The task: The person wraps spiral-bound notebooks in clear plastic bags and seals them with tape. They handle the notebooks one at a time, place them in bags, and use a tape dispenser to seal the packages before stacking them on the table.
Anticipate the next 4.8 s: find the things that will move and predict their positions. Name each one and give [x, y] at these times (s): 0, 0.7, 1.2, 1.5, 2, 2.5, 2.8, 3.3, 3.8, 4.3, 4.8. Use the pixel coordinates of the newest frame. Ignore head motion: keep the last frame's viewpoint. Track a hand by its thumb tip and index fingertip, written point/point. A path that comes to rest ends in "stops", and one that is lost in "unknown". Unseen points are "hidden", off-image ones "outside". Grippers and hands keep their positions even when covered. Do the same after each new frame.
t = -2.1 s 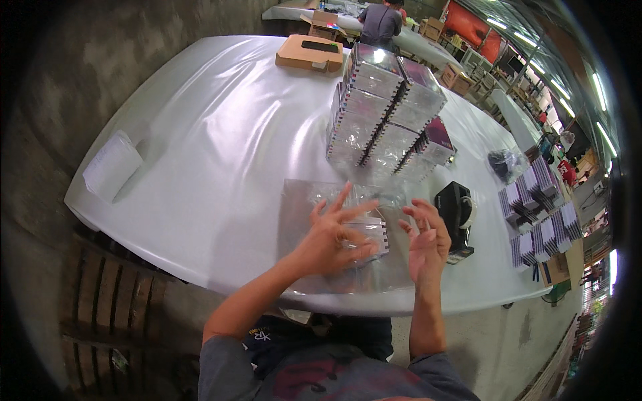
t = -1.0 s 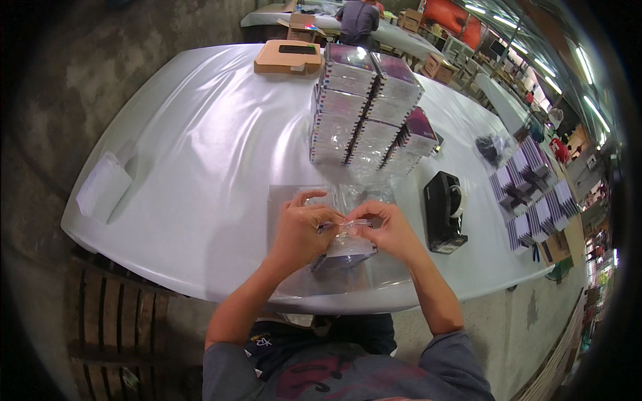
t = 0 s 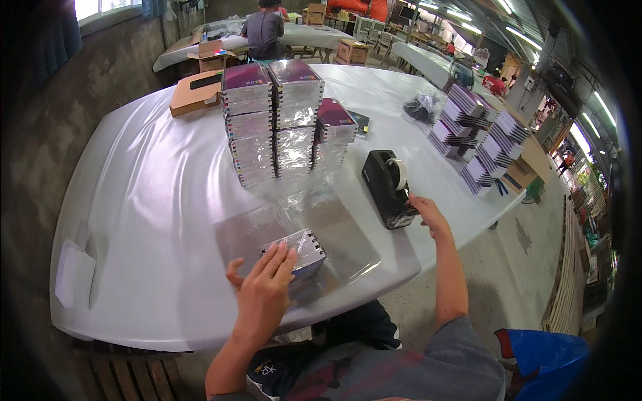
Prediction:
plastic-wrapped bundle of spiral notebooks: [296, 258] [296, 258] [297, 257] [295, 258] [292, 257] [298, 256] [311, 267] [384, 147] [336, 102] stops
left hand: [288, 276]/[291, 255] [286, 277]/[291, 256] [287, 281]/[292, 257] [290, 278]/[289, 246] [285, 279]/[290, 247] [296, 287]/[283, 239] [319, 282]/[331, 252] [276, 252]/[241, 213] [253, 256]/[224, 227] [244, 247]/[216, 220] [221, 238]/[202, 219]
right hand: [411, 193]/[408, 204] [426, 213]/[422, 216] [429, 228]/[426, 228] [340, 261]/[330, 269] [297, 265]/[289, 277] [293, 276]/[297, 281] [343, 263]/[336, 269] [402, 151]/[389, 140] [352, 97]/[341, 106] [371, 103]/[365, 102] [492, 146]/[506, 121]

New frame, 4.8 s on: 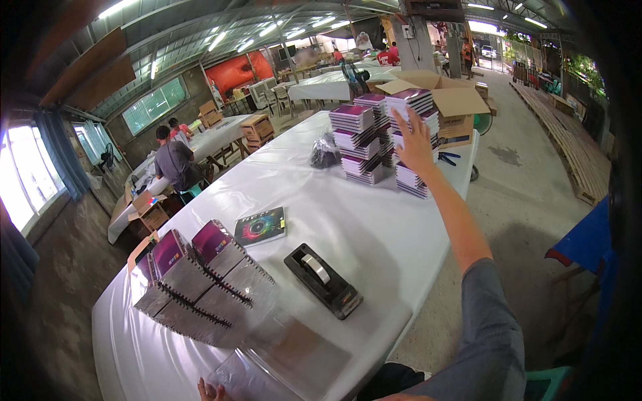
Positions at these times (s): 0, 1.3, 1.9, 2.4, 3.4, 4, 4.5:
bundle of spiral notebooks with blue cover: [410, 105] [292, 266] [276, 390] [282, 384] [273, 368] [268, 373] [268, 367]
left hand: [222, 387]/[202, 377] outside/[169, 394] [298, 400]/[251, 384] [304, 388]/[260, 385] [276, 399]/[250, 393] [265, 399]/[232, 375] [285, 385]/[241, 359]
right hand: [401, 144]/[393, 109] [317, 285]/[290, 241] outside/[267, 367] [295, 396]/[276, 366] [268, 376]/[270, 365] [263, 380]/[267, 368] [262, 369]/[277, 331]

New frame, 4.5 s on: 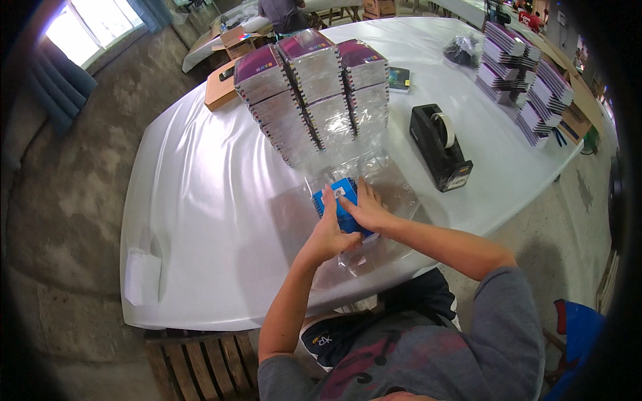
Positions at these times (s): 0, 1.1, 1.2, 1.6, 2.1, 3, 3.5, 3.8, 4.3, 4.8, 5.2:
left hand: [354, 235]/[320, 189] [346, 236]/[333, 206] [346, 235]/[332, 206] [347, 237]/[340, 196] [345, 237]/[355, 204] [346, 237]/[350, 211] [352, 238]/[330, 205] [357, 242]/[332, 202] [366, 238]/[343, 198] [349, 224]/[327, 187] [345, 226]/[334, 199]
right hand: [333, 209]/[364, 177] [388, 234]/[398, 203] [386, 220]/[404, 184] [356, 209]/[364, 168] [356, 219]/[366, 180] [336, 159]/[311, 140] [370, 204]/[359, 201] [363, 206]/[356, 205] [354, 215]/[348, 213] [353, 223]/[305, 187] [352, 226]/[314, 180]

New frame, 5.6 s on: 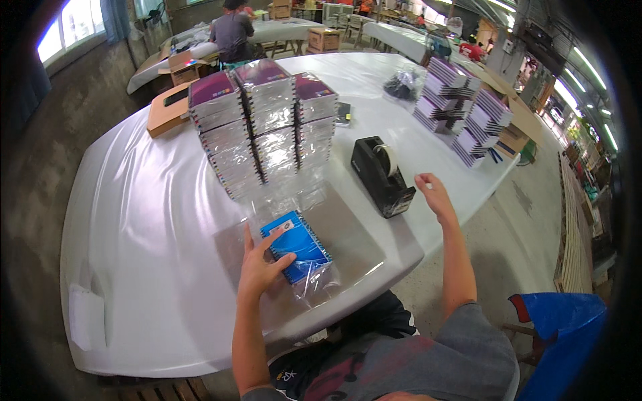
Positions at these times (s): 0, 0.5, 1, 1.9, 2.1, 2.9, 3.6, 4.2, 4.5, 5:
bundle of spiral notebooks with blue cover: [296, 248] [294, 248] [295, 250] [297, 247] [297, 244] [307, 251] [309, 258] stops
clear plastic wrapping sheet: [298, 251] [296, 251] [297, 253] [298, 251] [298, 248] [306, 242] [311, 260] stops
left hand: [294, 258]/[280, 232] [290, 257]/[277, 230] [292, 259]/[278, 231] [295, 258]/[272, 228] [292, 255]/[254, 233] [335, 269]/[268, 242] [310, 281]/[319, 260] [287, 228]/[294, 222] [259, 209]/[260, 195] [300, 296]/[307, 256]
right hand: [415, 177]/[418, 178] [411, 176]/[405, 182] [411, 206]/[410, 202] [289, 244]/[280, 191] [295, 241]/[305, 201] [318, 277]/[307, 235] [338, 272]/[325, 243] [334, 260]/[319, 251] [333, 260]/[320, 251] [386, 210]/[392, 183]

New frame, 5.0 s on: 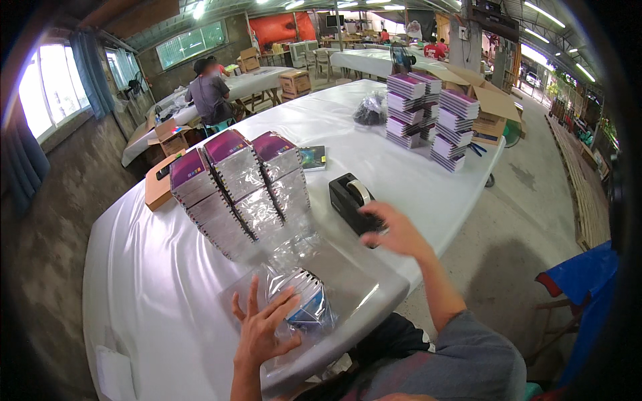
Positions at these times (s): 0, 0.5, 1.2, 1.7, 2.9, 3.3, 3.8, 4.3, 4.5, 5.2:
left hand: [299, 336]/[296, 300] [292, 338]/[298, 303] [288, 338]/[299, 302] [297, 345]/[310, 304] [302, 299]/[259, 275] [282, 280]/[277, 273] [281, 291]/[278, 290] [301, 308]/[271, 273] [299, 312]/[293, 295] [305, 309]/[301, 297]
right hand: [364, 244]/[365, 217] [378, 214]/[378, 219] [404, 226]/[406, 224] [290, 294]/[254, 250] [303, 290]/[296, 284] [293, 285]/[282, 264] [289, 282]/[287, 277] [292, 288]/[291, 283] [318, 303]/[310, 298] [378, 207]/[375, 214]

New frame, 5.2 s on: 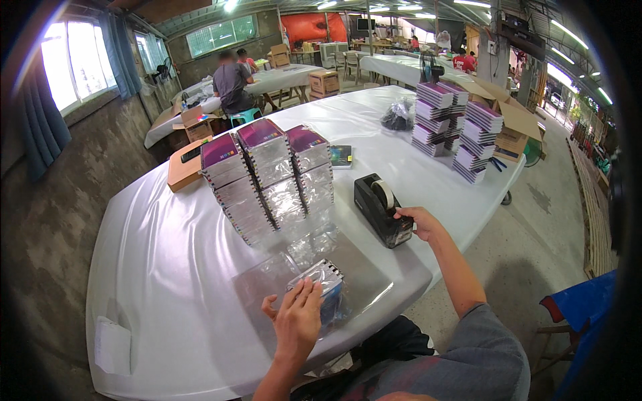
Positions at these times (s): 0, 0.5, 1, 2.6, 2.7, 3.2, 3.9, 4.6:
bundle of spiral notebooks with blue cover: [317, 291] [317, 288] [316, 288] [330, 274] [325, 275] [307, 300] stops
clear plastic wrapping sheet: [319, 291] [318, 289] [318, 290] [333, 275] [332, 272] [308, 298] [305, 289] [314, 293]
left hand: [320, 300]/[317, 287] [319, 301]/[316, 289] [318, 303]/[315, 289] [333, 281]/[292, 237] [324, 301]/[275, 257] [318, 321]/[261, 288] [272, 298]/[256, 265] [260, 315]/[242, 296]
right hand: [399, 209]/[395, 216] [415, 218]/[409, 221] [422, 239]/[419, 238] [326, 332]/[323, 332] [346, 300]/[325, 286] [335, 323]/[309, 262] [327, 255]/[307, 224] [356, 251]/[340, 223]

